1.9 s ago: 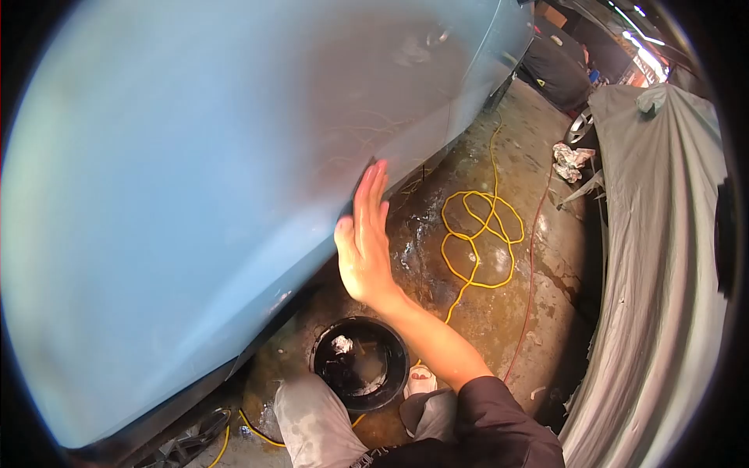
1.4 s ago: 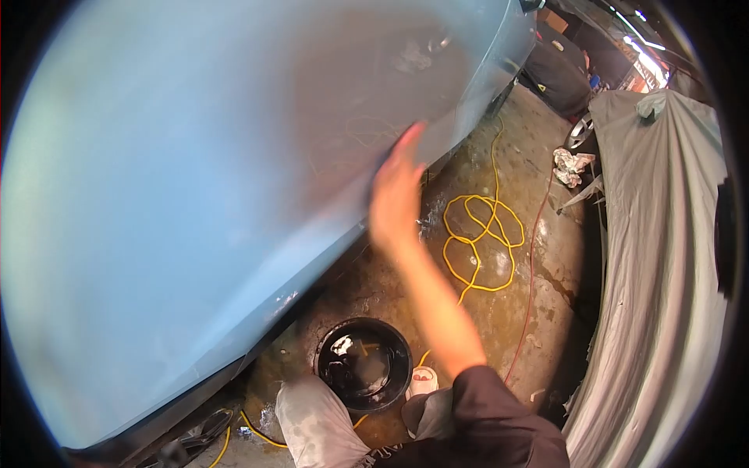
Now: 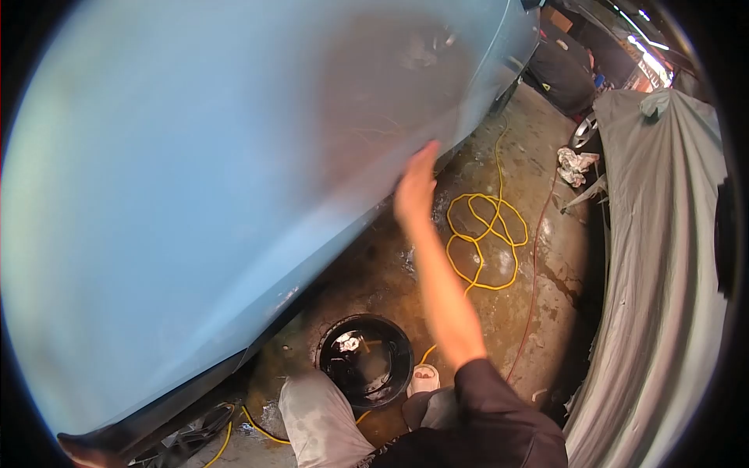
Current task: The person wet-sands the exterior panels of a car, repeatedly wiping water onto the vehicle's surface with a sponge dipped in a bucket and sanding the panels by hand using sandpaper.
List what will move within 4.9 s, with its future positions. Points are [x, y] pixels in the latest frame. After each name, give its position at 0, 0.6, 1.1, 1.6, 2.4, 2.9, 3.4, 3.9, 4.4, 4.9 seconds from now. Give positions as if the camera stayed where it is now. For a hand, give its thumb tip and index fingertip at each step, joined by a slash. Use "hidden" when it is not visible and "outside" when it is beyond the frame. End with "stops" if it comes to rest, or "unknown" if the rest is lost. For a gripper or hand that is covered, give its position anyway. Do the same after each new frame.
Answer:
right hand: [419, 151]/[429, 144] [405, 46]/[419, 12] [420, 38]/[445, 18] [462, 53]/[458, 51] [460, 13]/[475, 16] outside unknown

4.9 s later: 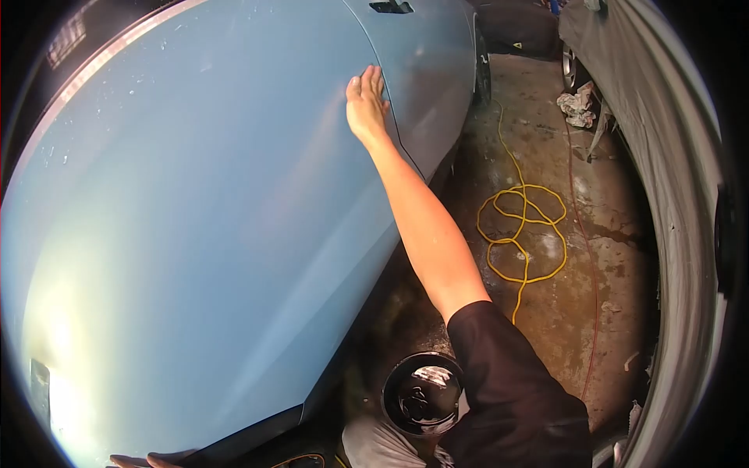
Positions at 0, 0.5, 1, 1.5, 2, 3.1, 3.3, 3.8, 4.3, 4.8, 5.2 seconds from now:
olive-green sandpaper sheet: hidden hidden [118, 200] [46, 330] [58, 264] hidden hidden hidden hidden [45, 339] [91, 381]
right hand: [341, 96]/[364, 78] [240, 102]/[251, 61] [141, 204]/[130, 136] [83, 386]/[43, 334] [81, 298]/[51, 241] [69, 289]/[51, 231] [82, 263]/[72, 195] [108, 190]/[128, 128] [65, 336]/[40, 274] [87, 383]/[52, 347] [108, 397]/[68, 366]

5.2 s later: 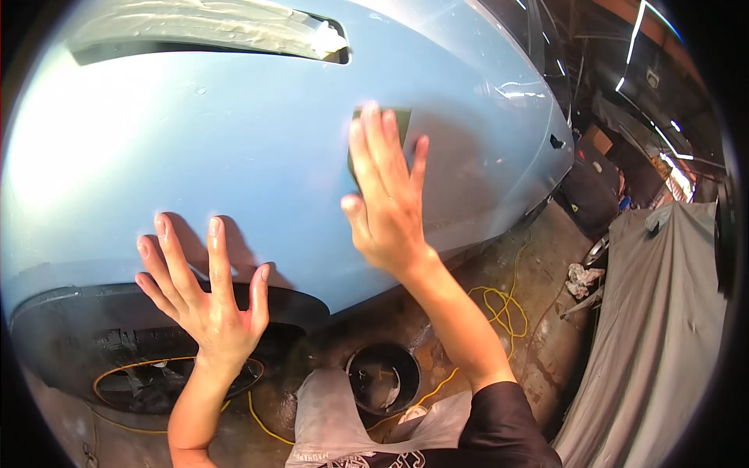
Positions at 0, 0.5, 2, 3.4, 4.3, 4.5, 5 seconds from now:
olive-green sandpaper sheet: [378, 144] [390, 38] hidden [428, 239] [376, 257] [380, 252] [268, 237]
left hand: [256, 262]/[212, 217] [244, 271]/[212, 225] [186, 279]/[166, 248] [209, 275]/[177, 247] [196, 281]/[162, 247] [182, 296]/[155, 280] [160, 309]/[171, 309]
right hand: [336, 166]/[353, 100] [328, 93]/[360, 26] [413, 241]/[418, 233] [442, 237]/[454, 231] [366, 278]/[392, 243] [346, 288]/[354, 247] [263, 294]/[227, 255]

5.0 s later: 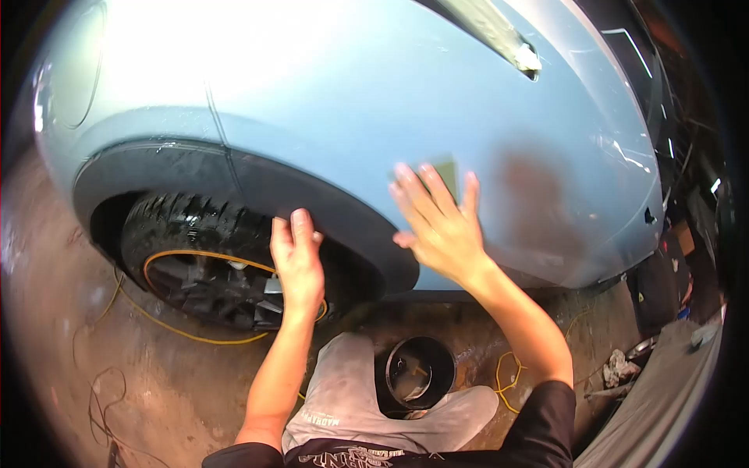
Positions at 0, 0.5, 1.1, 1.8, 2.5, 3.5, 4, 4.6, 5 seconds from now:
olive-green sandpaper sheet: [426, 187] [297, 93] [324, 115] outside outside [370, 112] [397, 170] [310, 110] [352, 135]
right hand: [395, 235]/[388, 185] [311, 182]/[286, 118] [293, 166]/[271, 89] [205, 48]/outside [253, 55]/outside [493, 162]/[537, 141] [364, 207]/[350, 151] [318, 183]/[285, 124] [339, 190]/[306, 136]

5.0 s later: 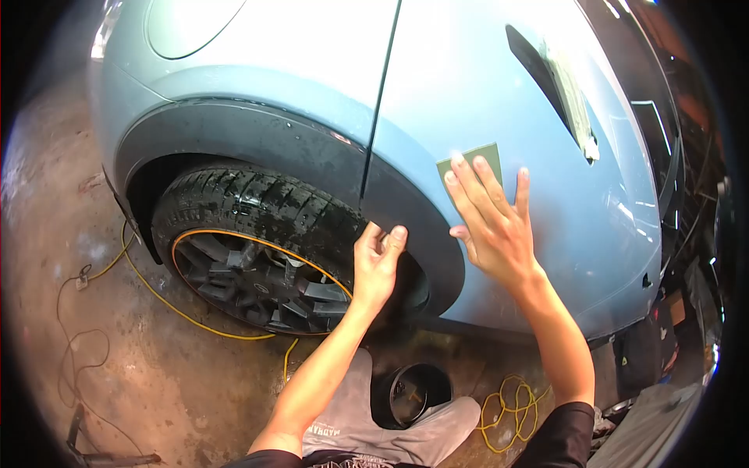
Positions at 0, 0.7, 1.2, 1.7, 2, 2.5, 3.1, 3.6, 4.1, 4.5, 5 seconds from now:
olive-green sandpaper sheet: [472, 177] [460, 90] [446, 131] outside [472, 112] [463, 34] [451, 138] [453, 9] [477, 160] [541, 183] [458, 57]
left hand: [403, 225]/[404, 218] [401, 222]/[404, 224] [399, 224]/[403, 227] [397, 225]/[399, 231] [405, 228]/[397, 246] [402, 223]/[388, 247] [401, 225]/[404, 226] [400, 226]/[402, 228] [400, 221]/[399, 234] [400, 226]/[402, 229] [399, 226]/[404, 225]
right hand: [443, 217]/[439, 166] [417, 146]/[438, 81] [406, 134]/[426, 67] [393, 32]/outside [434, 145]/[455, 80] [432, 98]/[437, 38] [433, 195]/[421, 135] [414, 66]/[432, 4] [433, 183]/[458, 127] [498, 194]/[521, 145] [422, 105]/[434, 39]

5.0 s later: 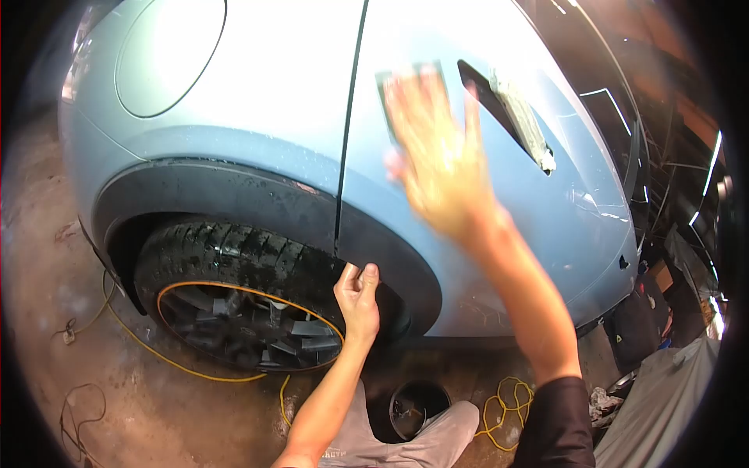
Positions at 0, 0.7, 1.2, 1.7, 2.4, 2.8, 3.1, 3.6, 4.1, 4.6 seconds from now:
olive-green sandpaper sheet: [413, 102] [475, 246] hidden hidden hidden hidden hidden [441, 398] [427, 405] [438, 378]
dark wet sponge: hidden hidden hidden hidden hidden [423, 410] [460, 405] [508, 311] [471, 286] [435, 400]
left hand: [373, 262]/[378, 260] [369, 260]/[376, 262] [368, 262]/[372, 270] [335, 393]/[327, 388] [404, 418]/[408, 398] [426, 415]/[419, 403] [469, 407]/[458, 397] [508, 317]/[504, 315] [470, 293]/[474, 293] [433, 409]/[432, 395]
right hand: [383, 152]/[390, 86] [443, 268]/[449, 229] [497, 327]/[496, 314] [458, 396]/[452, 394] [465, 411]/[465, 404] [448, 404]/[442, 401] [450, 398]/[443, 394] [455, 388]/[443, 388] [435, 394]/[424, 396] [402, 418]/[406, 412]

